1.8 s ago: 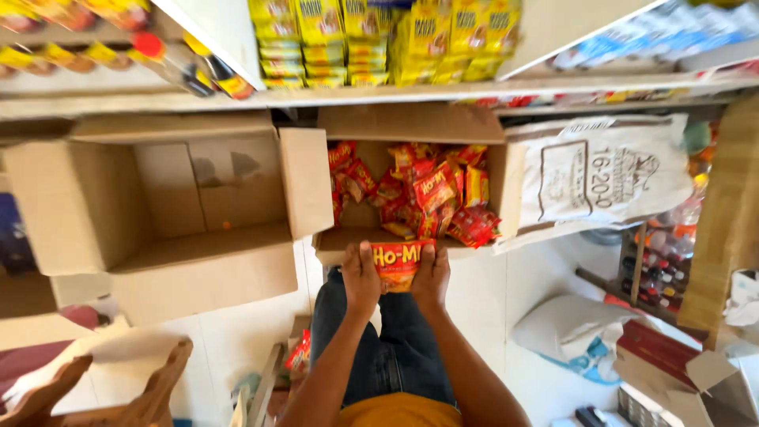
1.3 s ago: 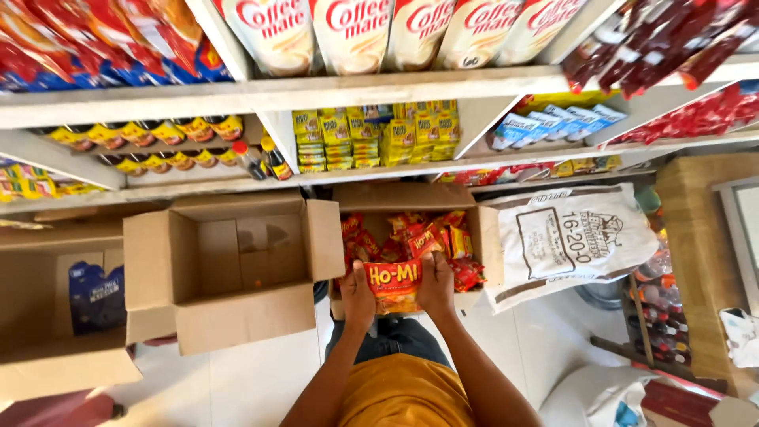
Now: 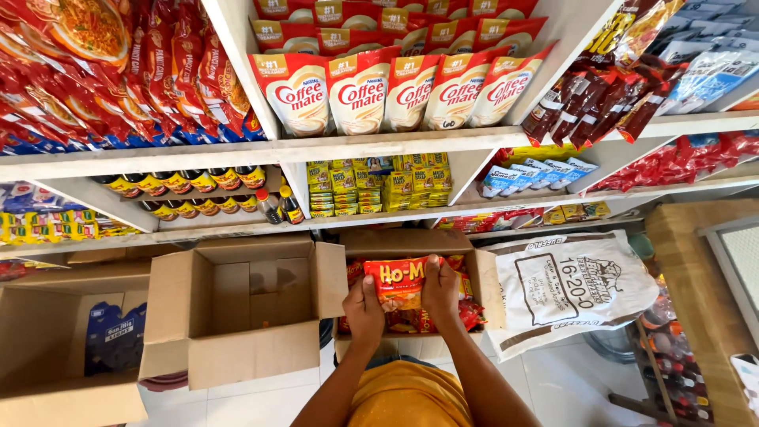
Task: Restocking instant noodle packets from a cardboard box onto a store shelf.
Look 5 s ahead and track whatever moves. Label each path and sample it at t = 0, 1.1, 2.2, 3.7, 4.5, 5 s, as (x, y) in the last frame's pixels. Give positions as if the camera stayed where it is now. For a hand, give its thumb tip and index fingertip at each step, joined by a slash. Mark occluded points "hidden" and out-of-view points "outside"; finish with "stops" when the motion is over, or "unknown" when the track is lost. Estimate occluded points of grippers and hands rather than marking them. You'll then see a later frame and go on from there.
red Ho-Mi noodle packet: (397, 282) (405, 249) outside hidden hidden hidden
left hand: (370, 279)/(379, 286) (396, 260)/(397, 254) outside unknown
right hand: (431, 257)/(426, 273) (447, 249)/(447, 241) outside unknown

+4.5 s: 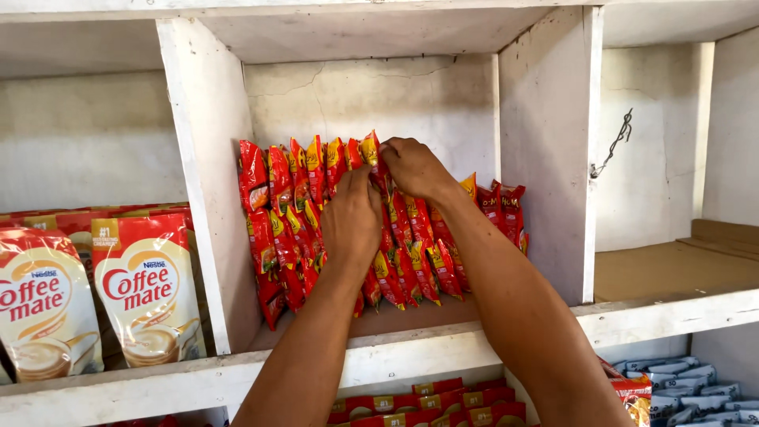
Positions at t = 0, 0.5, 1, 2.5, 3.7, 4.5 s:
left hand: (368, 186)/(365, 166) (370, 190)/(369, 170) (371, 186)/(368, 172) outside outside outside

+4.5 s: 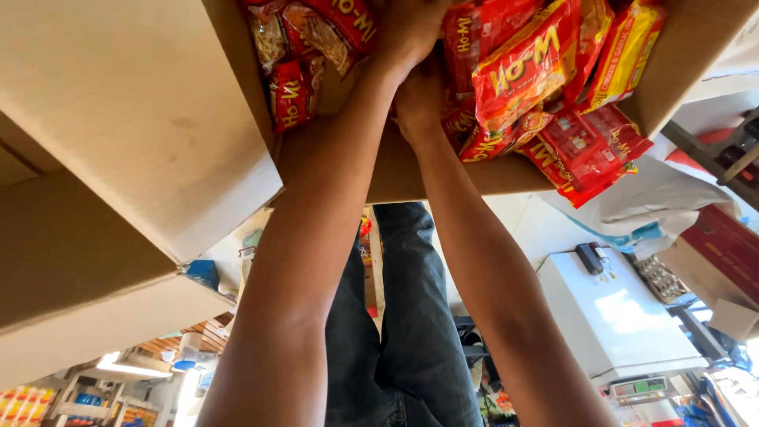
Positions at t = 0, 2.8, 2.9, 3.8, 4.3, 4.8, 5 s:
red Ho-Mi noodle packet: (525, 65) (385, 300) (381, 327) outside hidden hidden hidden
left hand: outside (286, 330)/(313, 292) (259, 341)/(312, 313) unknown
right hand: (393, 71)/(398, 52) (461, 273)/(431, 255) (476, 278)/(436, 274) unknown

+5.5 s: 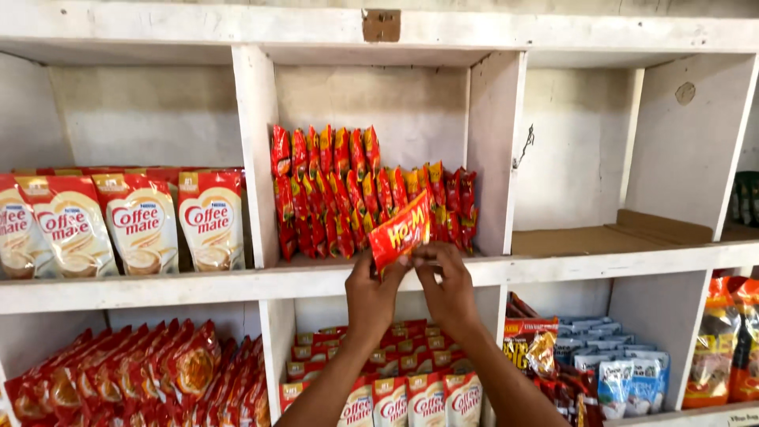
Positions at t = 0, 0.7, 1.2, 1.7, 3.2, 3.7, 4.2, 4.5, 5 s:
red Ho-Mi noodle packet: (400, 234) (396, 143) (387, 142) (393, 147) (387, 143) (396, 142) hidden hidden hidden
left hand: (403, 258)/(397, 249) (395, 163)/(383, 155) (394, 165)/(385, 151) (393, 170)/(383, 153) (382, 165)/(380, 154) unknown
right hand: (419, 263)/(417, 253) (404, 158)/(407, 150) (402, 144)/(401, 138) (394, 143)/(398, 147) (433, 136)/(426, 136) unknown

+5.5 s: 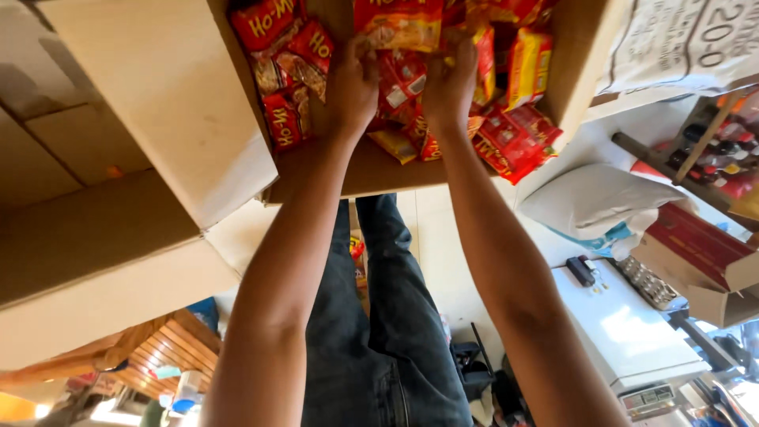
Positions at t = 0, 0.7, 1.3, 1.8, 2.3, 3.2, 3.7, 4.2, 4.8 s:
red Ho-Mi noodle packet: (397, 20) (365, 11) (367, 213) outside hidden hidden hidden hidden hidden
left hand: (370, 51)/(363, 34) (358, 51)/(361, 47) (339, 178)/(349, 192) (309, 334)/(325, 342) outside unknown
right hand: (438, 55)/(444, 34) (373, 44)/(387, 29) (404, 185)/(396, 182) (420, 303)/(405, 303) outside unknown

